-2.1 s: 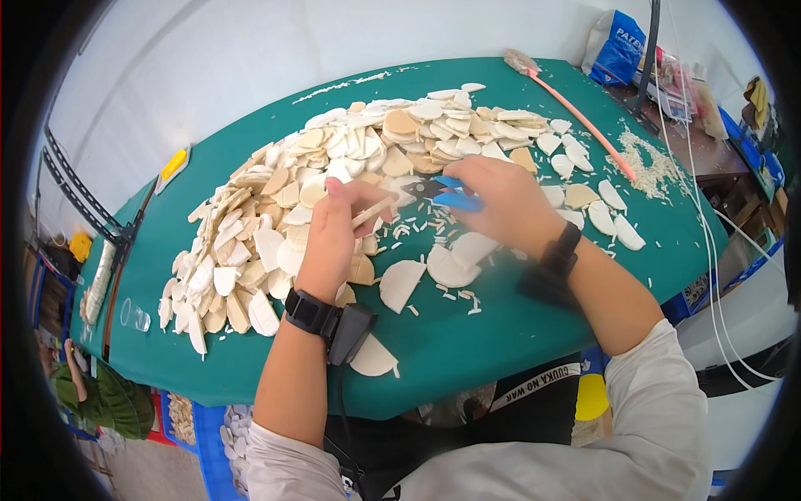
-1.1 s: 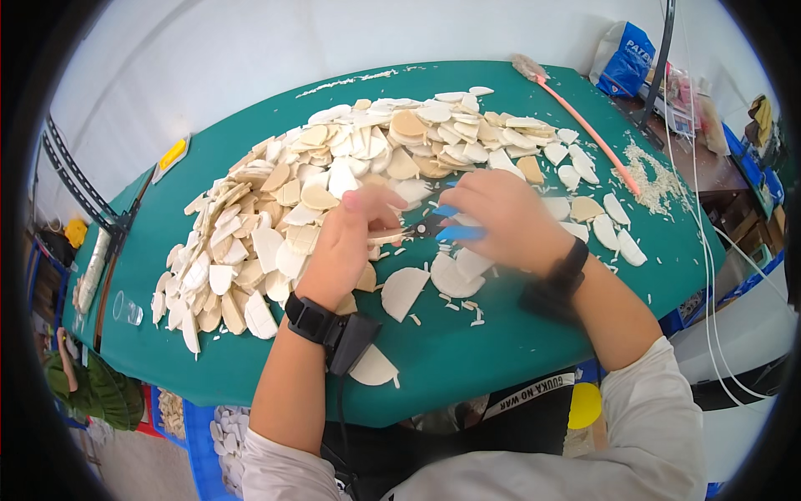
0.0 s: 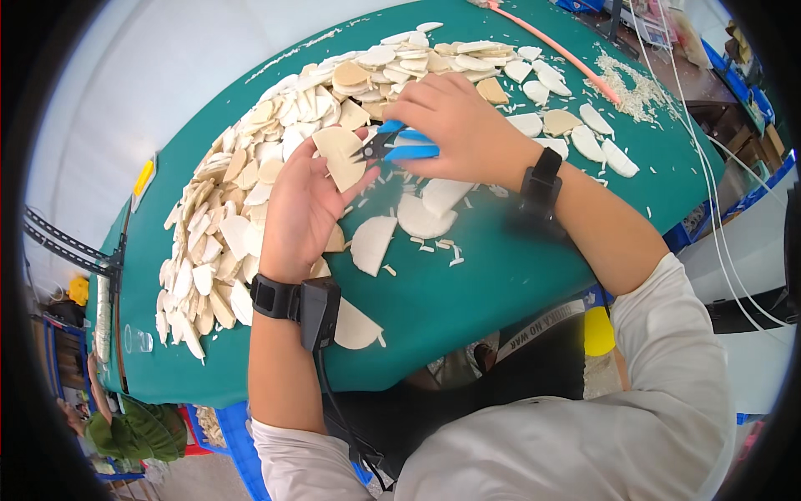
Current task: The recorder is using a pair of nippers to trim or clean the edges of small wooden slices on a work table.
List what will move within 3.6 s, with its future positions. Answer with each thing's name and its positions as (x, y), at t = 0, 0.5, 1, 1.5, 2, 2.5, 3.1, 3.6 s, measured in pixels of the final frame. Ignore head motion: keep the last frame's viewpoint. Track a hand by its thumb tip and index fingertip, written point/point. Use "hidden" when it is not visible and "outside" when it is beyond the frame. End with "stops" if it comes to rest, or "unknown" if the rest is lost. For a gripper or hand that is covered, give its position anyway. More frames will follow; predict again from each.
blue-handled nippers: (396, 144) (400, 151) (390, 152) (384, 154) (393, 144) (392, 142) (399, 127) (403, 131)
beige half-round wooden slice with grid marks: (340, 157) (359, 163) (352, 161) (351, 161) (357, 160) (356, 161) stops
left hand: (323, 151)/(342, 124) (338, 161)/(357, 132) (333, 160)/(355, 129) (331, 158)/(354, 128) (334, 154)/(362, 122) (329, 153)/(357, 123) (339, 156)/(369, 133) (337, 157)/(365, 130)
right hand: (407, 159)/(393, 120) (404, 180)/(384, 121) (398, 192)/(367, 117) (394, 173)/(370, 123) (394, 164)/(378, 112) (396, 159)/(386, 118) (400, 148)/(396, 107) (400, 151)/(399, 109)

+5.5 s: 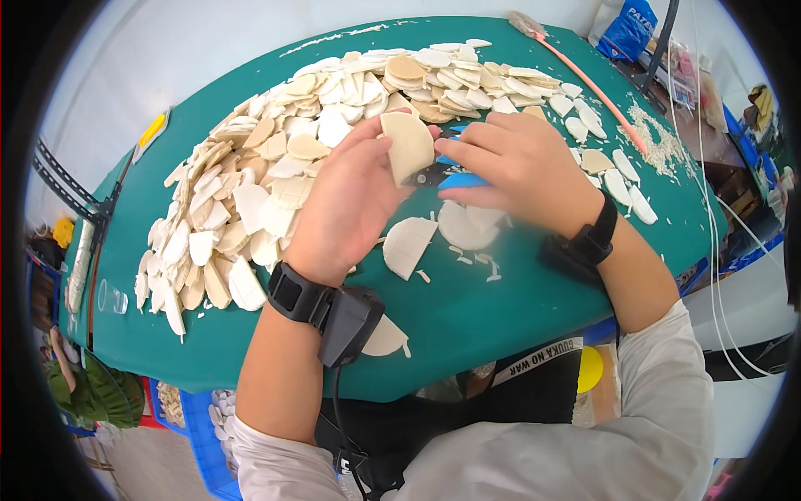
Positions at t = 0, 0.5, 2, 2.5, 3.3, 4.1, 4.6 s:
blue-handled nippers: (451, 172) (460, 163) (462, 140) (463, 138) (462, 151) (465, 148) (463, 141)
beige half-round wooden slice with grid marks: (408, 147) (397, 136) (380, 127) (374, 121) (381, 134) (382, 149) (370, 152)
left hand: (383, 131)/(414, 112) (366, 119)/(392, 93) (362, 112)/(365, 113) (358, 113)/(355, 96) (361, 119)/(376, 115) (369, 121)/(374, 124) (357, 129)/(362, 125)
right hand: (456, 192)/(454, 148) (453, 186)/(453, 133) (452, 160)/(465, 114) (452, 157)/(467, 116) (452, 166)/(477, 142) (450, 162)/(479, 139) (453, 161)/(468, 114)

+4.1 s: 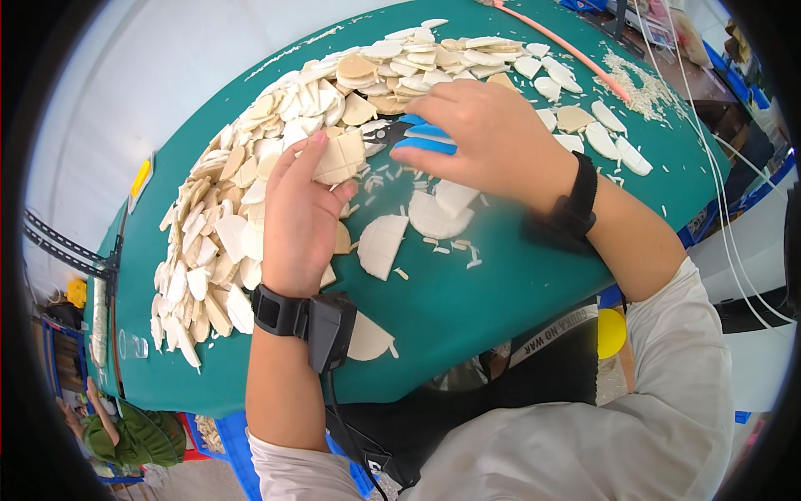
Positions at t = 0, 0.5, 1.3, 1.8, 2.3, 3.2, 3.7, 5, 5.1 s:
beige half-round wooden slice with grid marks: (335, 157) (326, 162) (331, 164) (333, 160) (336, 153) (329, 137) (305, 139) (313, 141) (314, 141)
left hand: (315, 134)/(323, 134) (307, 143)/(313, 138) (306, 140)/(315, 137) (315, 136)/(322, 133) (320, 134)/(326, 126) (321, 139)/(310, 127) (296, 148)/(289, 144) (304, 144)/(296, 119) (304, 143)/(298, 118)
right hand: (405, 154)/(433, 123) (408, 152)/(413, 100) (407, 159)/(410, 108) (408, 155)/(409, 105) (412, 150)/(433, 118) (410, 146)/(433, 116) (406, 148)/(434, 122) (399, 157)/(432, 136) (398, 157)/(432, 135)

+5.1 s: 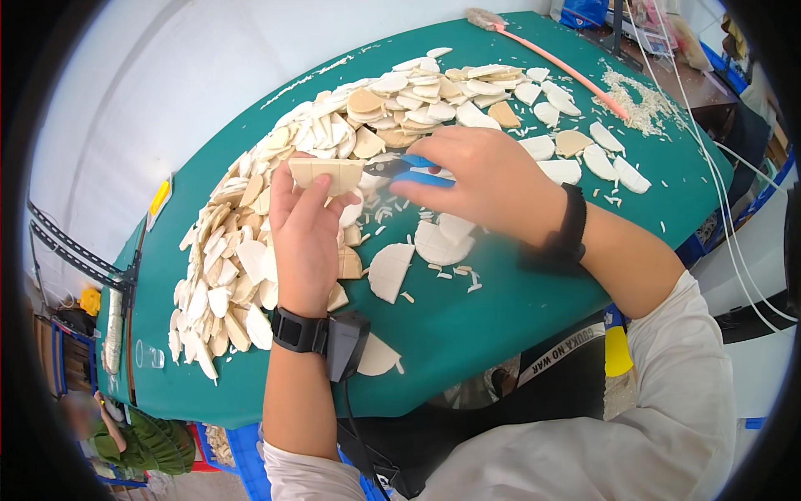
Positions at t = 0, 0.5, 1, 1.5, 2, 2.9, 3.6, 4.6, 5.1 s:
blue-handled nippers: (414, 170) (423, 161) (420, 168) (422, 166) (421, 162) (422, 155) (430, 142) (391, 165) (315, 177)
beige half-round wooden slice with grid marks: (327, 175) (329, 180) (339, 186) (339, 181) (338, 177) (341, 175) (369, 79) (443, 304) (442, 311)
left hand: (318, 178)/(312, 154) (320, 187)/(317, 177) (326, 184)/(333, 176) (332, 177)/(341, 163) (332, 170)/(341, 169) (326, 165)/(342, 152) (323, 163)/(390, 151) (376, 177)/(391, 173) (329, 161)/(315, 182)
right hand: (403, 191)/(434, 168) (411, 183)/(423, 145) (412, 187)/(434, 158) (412, 187)/(432, 155) (412, 183)/(435, 155) (413, 178)/(423, 138) (410, 155)/(430, 120) (396, 190)/(397, 156) (454, 331)/(421, 290)

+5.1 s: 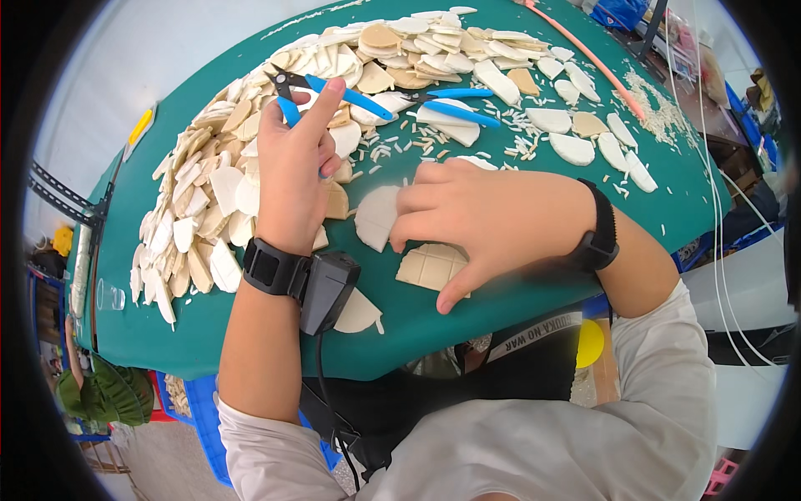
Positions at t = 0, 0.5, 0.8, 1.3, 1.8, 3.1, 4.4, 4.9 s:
blue-handled nippers: (315, 98) (294, 104) (294, 119) (259, 124) (329, 144) (353, 146) (336, 158) (329, 140)
beige half-round wooden slice with grid marks: (432, 268) (445, 258) stops
left hand: (336, 81)/(314, 105) (281, 69)/(293, 106) (244, 85)/(292, 111) (282, 104)/(308, 90) (360, 131)/(383, 133) (387, 123)/(402, 147) (381, 155)/(393, 165) (370, 129)/(383, 140)
right hand: (443, 292)/(413, 241) (428, 248)/(410, 228) (431, 229)/(402, 239) (422, 239)/(418, 232) (411, 152)/(408, 126) (420, 133)/(417, 110) (445, 104)/(455, 95) (416, 132)/(421, 118)

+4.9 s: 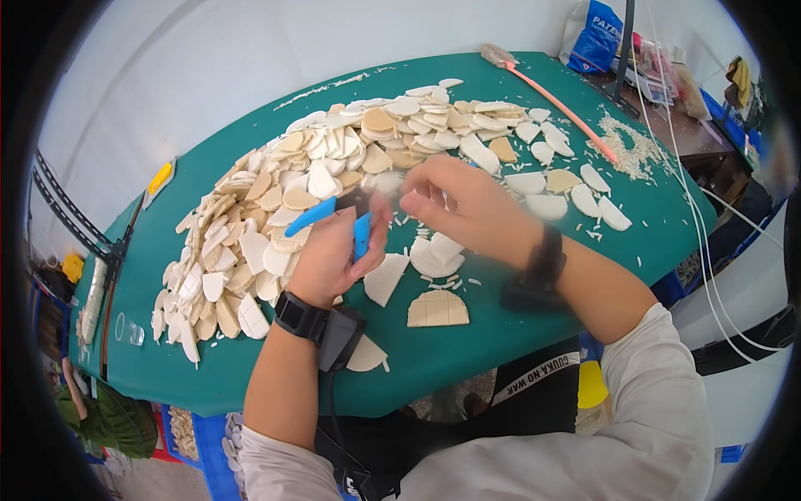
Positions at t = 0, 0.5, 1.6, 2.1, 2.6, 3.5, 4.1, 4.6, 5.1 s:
blue-handled nippers: (340, 218) (407, 227) (421, 191) (418, 221) (418, 222) (417, 225) (414, 198) (420, 183) (422, 183)
left hand: (372, 209)/(383, 217) (371, 183)/(378, 193) (326, 168)/(339, 175) (366, 193)/(368, 194) (367, 193)/(366, 195) (371, 203)/(360, 209) (363, 196)/(363, 204) (366, 198)/(363, 203) (368, 202)/(365, 206)
right hand: (407, 212)/(412, 199) (387, 215)/(384, 222) (410, 175)/(374, 188) (405, 188)/(394, 228) (403, 196)/(399, 229) (394, 218)/(407, 230) (396, 217)/(404, 200) (418, 202)/(404, 160) (421, 200)/(407, 162)

